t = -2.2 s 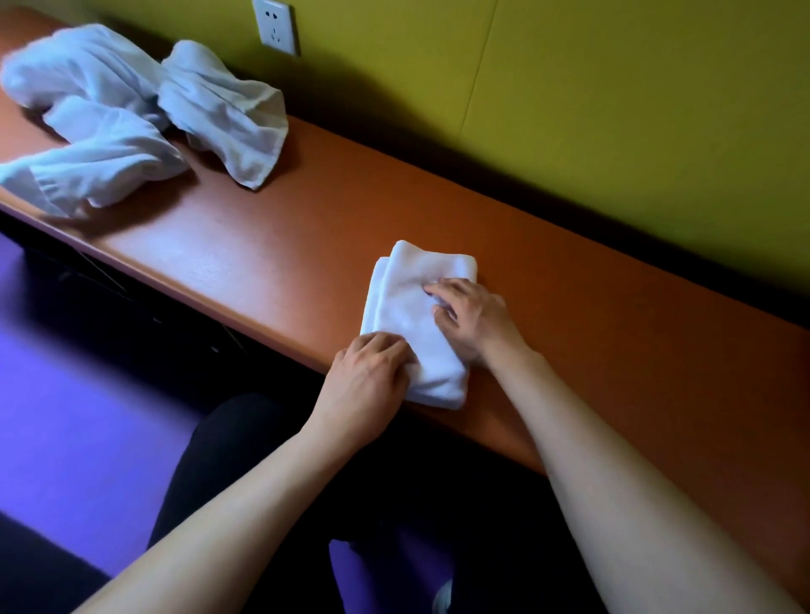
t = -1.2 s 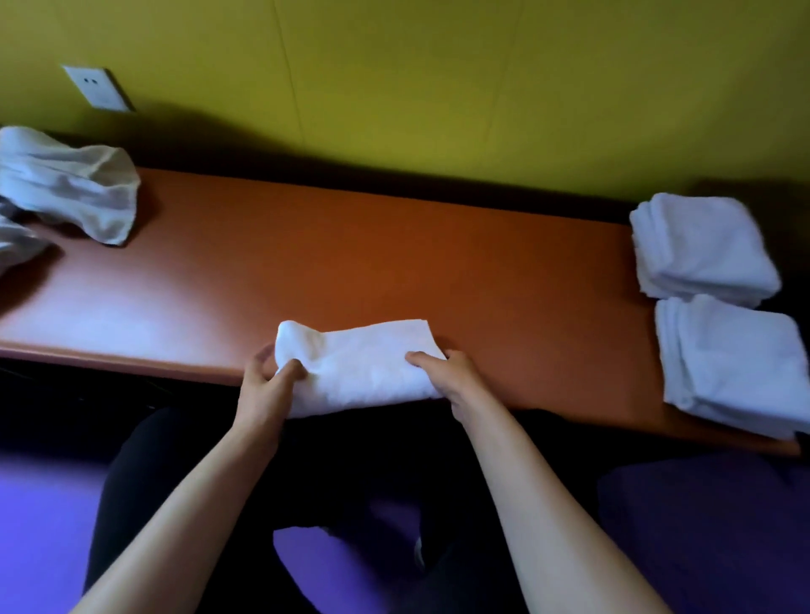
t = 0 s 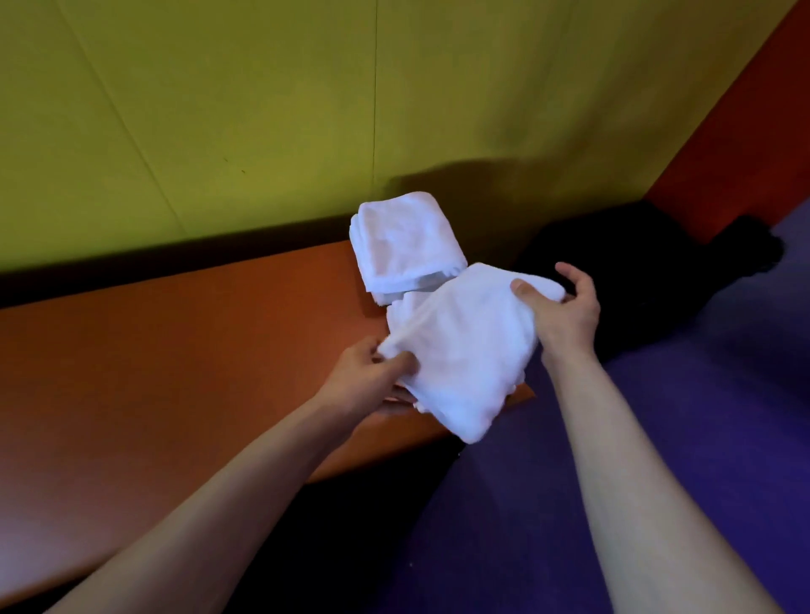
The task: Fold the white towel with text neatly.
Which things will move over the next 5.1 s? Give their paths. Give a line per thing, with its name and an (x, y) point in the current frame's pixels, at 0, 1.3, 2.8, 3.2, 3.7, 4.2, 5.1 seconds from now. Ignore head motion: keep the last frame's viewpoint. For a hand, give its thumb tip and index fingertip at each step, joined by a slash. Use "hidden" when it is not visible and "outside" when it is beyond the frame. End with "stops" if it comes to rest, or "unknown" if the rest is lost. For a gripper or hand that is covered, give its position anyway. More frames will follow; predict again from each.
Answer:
white towel: (471, 344) (461, 303) stops
left hand: (411, 364)/(409, 356) (334, 413)/(333, 363) outside outside outside outside outside
right hand: (512, 283)/(551, 266) (390, 340)/(381, 313) outside outside outside outside outside

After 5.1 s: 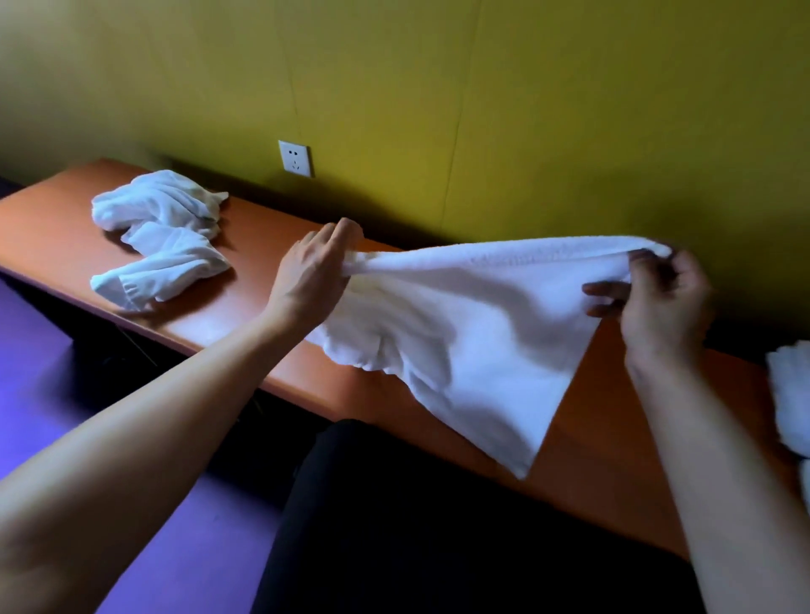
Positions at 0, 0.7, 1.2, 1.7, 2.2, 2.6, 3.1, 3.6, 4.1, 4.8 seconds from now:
white towel with yellowish stains: (475, 329) (658, 402) (579, 402) (532, 403) (513, 361) (515, 367) (493, 361) (548, 371) (612, 396) (522, 350)
left hand: (342, 271)/(352, 241) (280, 233)/(286, 232) unknown
right hand: (643, 252)/(640, 251) outside unknown

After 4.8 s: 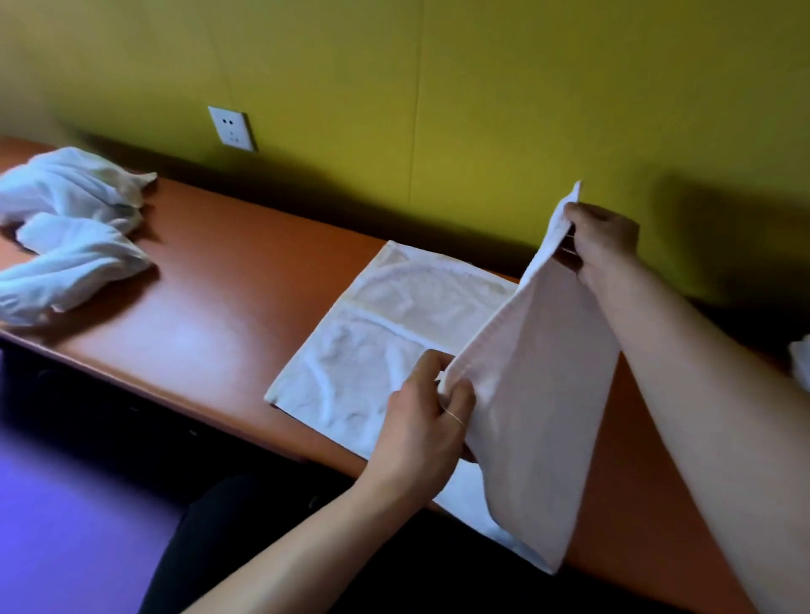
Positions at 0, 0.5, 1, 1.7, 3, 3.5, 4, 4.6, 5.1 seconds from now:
white towel with yellowish stains: (487, 380) (410, 371) (416, 365) (440, 410) (455, 398) (456, 402) (453, 405) (378, 373) (362, 394)
left hand: (462, 377)/(468, 383) (290, 345)/(294, 361) (282, 380)/(271, 380) (279, 426)/(282, 395) (338, 311)/(333, 338) (361, 372)/(356, 334) (389, 428)/(395, 383) (305, 378)/(330, 382) (316, 377)/(319, 391)
right hand: (559, 212)/(558, 210) (410, 207)/(408, 206) (479, 389)/(480, 376) (580, 510)/(586, 506) (602, 339)/(590, 353) (572, 369)/(584, 361) (565, 436)/(565, 446) (344, 390)/(349, 381) (412, 392)/(417, 375)

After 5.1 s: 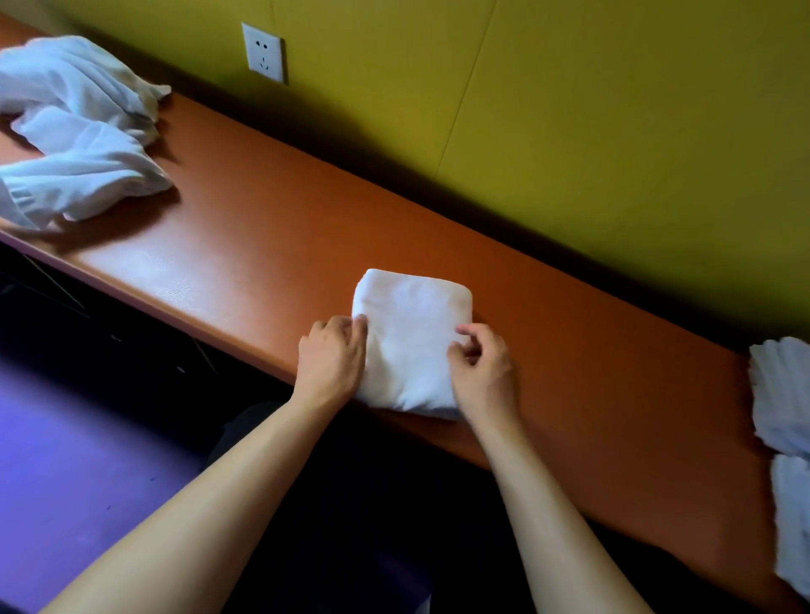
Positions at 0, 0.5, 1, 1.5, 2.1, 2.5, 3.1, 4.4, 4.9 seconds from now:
white towel with yellowish stains: (410, 342) (431, 370) (549, 425) (704, 473) outside (778, 380) (791, 378) stops
left hand: (361, 322)/(356, 336) (409, 382)/(393, 350) (600, 447)/(560, 407) outside/(789, 438) outside outside outside (255, 316)/(254, 291) (101, 241)/(96, 188)
right hand: (454, 346)/(457, 331) (479, 379)/(482, 385) (648, 468)/(647, 458) outside outside outside outside (341, 294)/(342, 255) (228, 263)/(224, 228)

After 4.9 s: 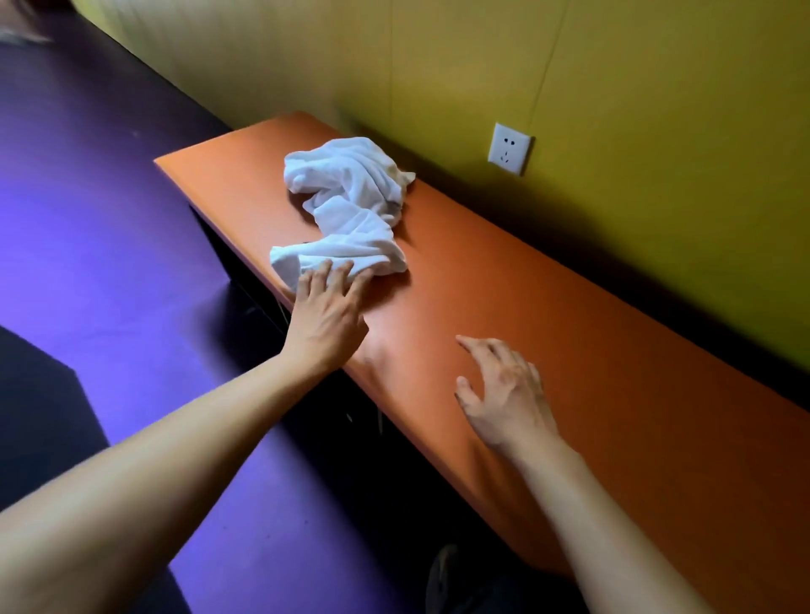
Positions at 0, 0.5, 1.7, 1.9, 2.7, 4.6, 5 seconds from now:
thin white towel: (342, 249) (401, 277) (649, 456) (710, 499) outside outside outside
left hand: (351, 323)/(360, 275) (406, 347)/(399, 317) (583, 430)/(584, 424) (627, 435)/(637, 443) outside (615, 221)/(587, 256) (552, 300)/(538, 301)
right hand: (462, 376)/(462, 335) (499, 405)/(501, 362) (694, 584)/(678, 565) outside unknown

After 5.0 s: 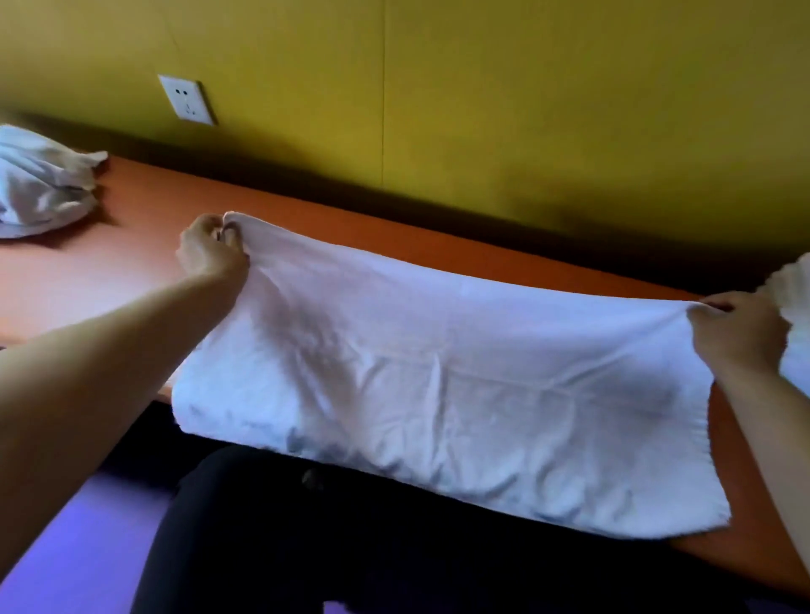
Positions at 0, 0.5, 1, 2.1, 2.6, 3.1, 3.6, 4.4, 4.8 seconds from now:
thin white towel: (449, 386) (456, 355) (434, 339) (491, 366) (471, 369) (394, 351) (365, 350) (394, 354) (390, 417)
left hand: (220, 224)/(222, 230) (321, 239)/(305, 211) (556, 379)/(558, 354) (749, 464)/(707, 456) (562, 401)/(556, 436) (300, 360)/(319, 350) (241, 351)/(238, 362) (250, 371)/(236, 365) (246, 472)/(248, 428)
right hand: (699, 313)/(697, 308) (656, 306)/(663, 298) (662, 328)/(682, 316) (726, 334)/(733, 344) (639, 239)/(649, 242) (396, 181)/(394, 184) (365, 230)/(364, 226) (505, 449)/(512, 451) (560, 490)/(561, 490)

